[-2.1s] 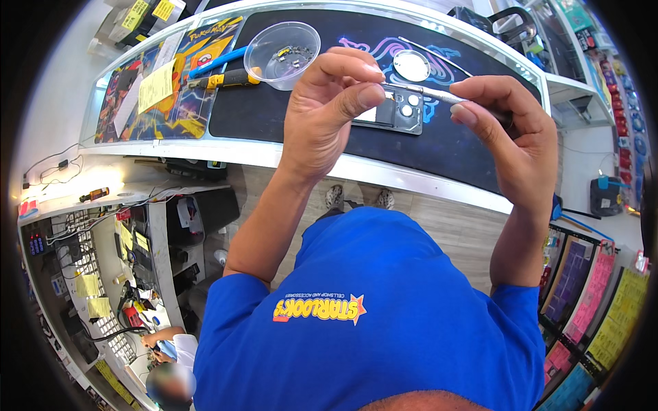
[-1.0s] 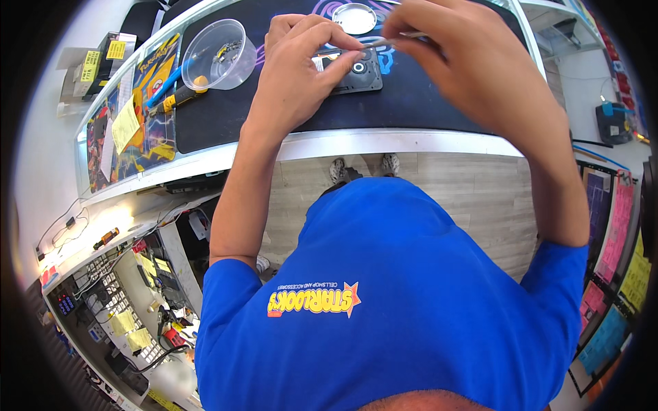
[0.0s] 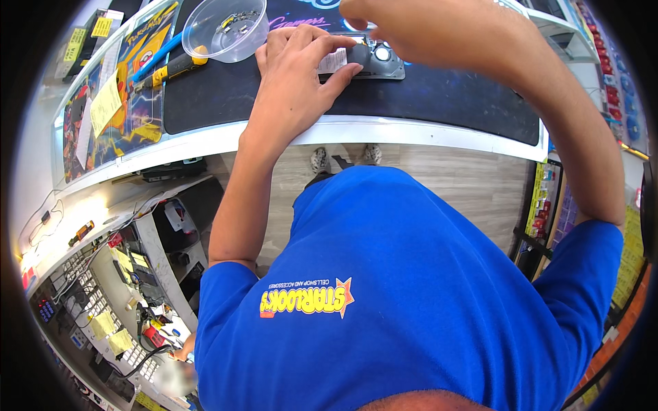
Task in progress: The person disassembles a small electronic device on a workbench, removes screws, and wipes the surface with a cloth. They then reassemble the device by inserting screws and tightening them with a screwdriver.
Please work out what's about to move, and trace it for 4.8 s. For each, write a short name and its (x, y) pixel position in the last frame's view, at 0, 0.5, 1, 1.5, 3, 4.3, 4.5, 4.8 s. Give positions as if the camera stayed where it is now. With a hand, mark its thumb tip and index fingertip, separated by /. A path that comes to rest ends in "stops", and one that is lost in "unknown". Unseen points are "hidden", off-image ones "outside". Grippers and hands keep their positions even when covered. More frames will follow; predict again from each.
silver precision screwdriver: (385, 33) (384, 35) (384, 38) (381, 38) (481, 43) (401, 63) (386, 64) (382, 66)
left hand: (356, 72)/(350, 45) (356, 76)/(346, 49) (359, 74)/(348, 48) (355, 76)/(348, 51) (378, 9)/(376, 19) (374, 73)/(375, 64) (366, 77)/(372, 66) (366, 83)/(370, 64)
right hand: (399, 28)/(389, 21) (387, 21)/outside (394, 19)/(371, 9) (402, 26)/(384, 20) (487, 52)/(479, 36) (436, 62)/(428, 56) (421, 62)/(415, 54) (414, 65)/(406, 57)

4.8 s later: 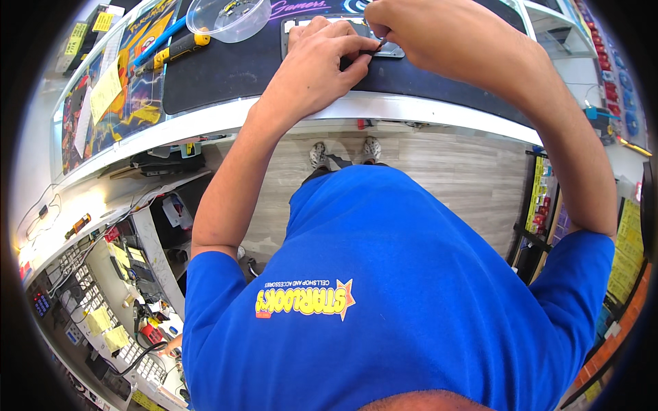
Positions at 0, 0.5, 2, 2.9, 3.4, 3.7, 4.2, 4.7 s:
silver precision screwdriver: (382, 42) (382, 41) (504, 62) (471, 13) (465, 18) (476, 25) (482, 30) (409, 21)
left hand: (367, 63)/(370, 45) (359, 60)/(356, 27) outside outside (366, 8)/outside (380, 10)/(386, 4) (409, 28)/(408, 20) (384, 38)/(390, 31)
right hand: (414, 41)/(406, 34) (391, 28)/(373, 13) (511, 63)/(505, 50) (492, 21)/(482, 1) (480, 30)/outside (485, 31)/(479, 3) (485, 37)/outside (431, 13)/outside

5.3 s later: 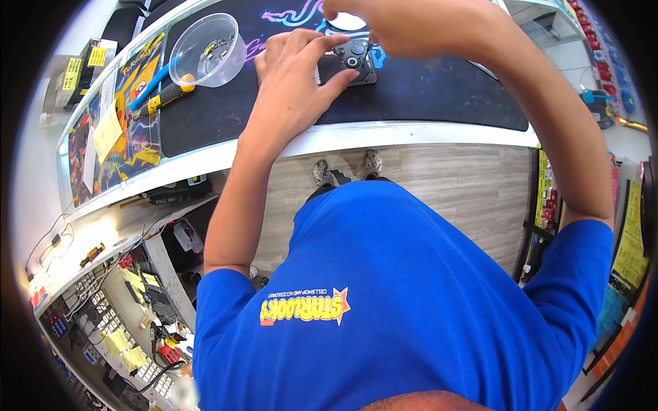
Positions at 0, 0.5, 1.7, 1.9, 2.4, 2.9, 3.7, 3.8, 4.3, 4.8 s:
silver precision screwdriver: (370, 47) (370, 46) outside (463, 6) (493, 59) (464, 43) (446, 29) (444, 30) (456, 51) (461, 48)
left hand: (348, 75)/(342, 43) (343, 90)/(331, 55) (332, 62)/(324, 41) (347, 22)/(342, 18) (354, 22)/(349, 15) (340, 10)/(328, 10) (314, 35)/(318, 33) (306, 41)/(310, 41) (343, 52)/(346, 30) (358, 54)/(369, 42)
right hand: (382, 30)/(359, 18) (380, 23)/(353, 4) outside (472, 7)/outside (503, 62)/(496, 48) (473, 45)/(465, 28) (456, 37)/outside (456, 39)/outside (472, 62)/(468, 8) (471, 55)/(445, 2)

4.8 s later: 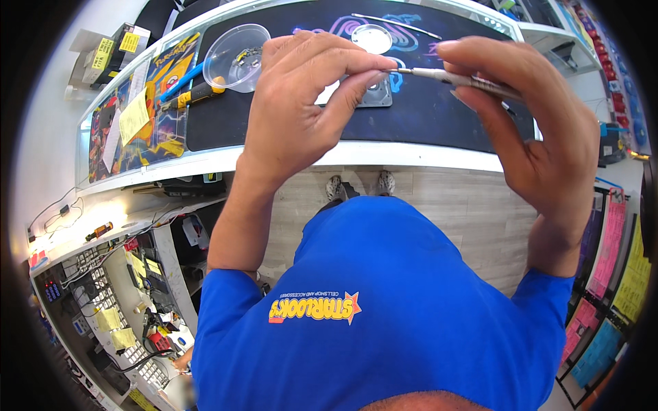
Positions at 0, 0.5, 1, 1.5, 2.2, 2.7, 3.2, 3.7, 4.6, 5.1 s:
silver precision screwdriver: (460, 80) (391, 76) (386, 81) (385, 81) (382, 80) (430, 37) (501, 96) (493, 85) (491, 87) (492, 94)
small round metal lid: (371, 40) (371, 40) (371, 40) (371, 40) (371, 40) (371, 40) (371, 40) (374, 44) (393, 48) (416, 63)
left hand: (374, 79)/(385, 70) (381, 90)/(381, 79) (375, 96)/(381, 81) (364, 106)/(358, 75) (363, 107)/(356, 78) (356, 68)/(354, 62) (382, 46)/(377, 40) (371, 39)/(367, 35) (407, 62)/(379, 25) (431, 76)/(410, 34)
right hand: (471, 87)/(446, 39) (422, 77)/(406, 62) (408, 72)/(391, 58) (396, 60)/(386, 49) (381, 62)/(358, 45) (433, 39)/(410, 14) (509, 94)/(506, 75) (497, 82)/(492, 64) (498, 83)/(493, 67) (499, 92)/(494, 76)

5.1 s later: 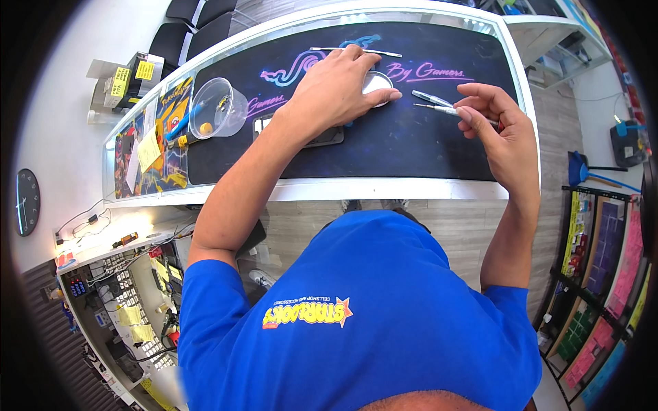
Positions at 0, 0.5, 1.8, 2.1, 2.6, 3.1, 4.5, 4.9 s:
silver precision screwdriver: (458, 112) (461, 115) (459, 125) (458, 123) (456, 125) (338, 86) (259, 98) (265, 104)
small round metal lid: (376, 88) (381, 76) (292, 63) stops
left hand: (395, 100)/(374, 56) (397, 97)/(389, 60) (363, 80)/(360, 72) (362, 80)/(362, 72) (355, 66)/(348, 66) (250, 101)/(258, 91) (218, 123)/(235, 113) (229, 124)/(244, 114)
right hand: (464, 109)/(459, 90) (467, 111)/(463, 94) (466, 120)/(462, 103) (463, 117)/(460, 100) (462, 121)/(459, 103) (349, 89)/(342, 62) (256, 93)/(259, 74) (264, 97)/(264, 86)

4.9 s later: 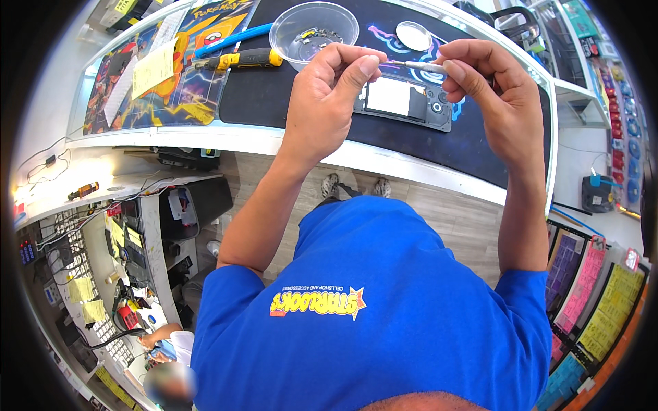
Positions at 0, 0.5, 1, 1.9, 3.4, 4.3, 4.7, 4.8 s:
silver precision screwdriver: (437, 68) (445, 75) (381, 68) hidden hidden hidden hidden (551, 109)
left hand: (373, 60)/(380, 59) (379, 66)/(384, 65) (361, 85)/(359, 77) (368, 107)/(351, 67) (382, 114)/(365, 68) (368, 114)/(353, 79) (429, 101)/(427, 95) (458, 95)/(456, 86)
right hand: (453, 64)/(441, 50) (452, 80)/(443, 56) (402, 57)/(385, 53) (372, 54)/(352, 41) (381, 62)/(374, 57) (378, 70)/(363, 64) (556, 72)/(552, 59) (565, 112)/(561, 100)

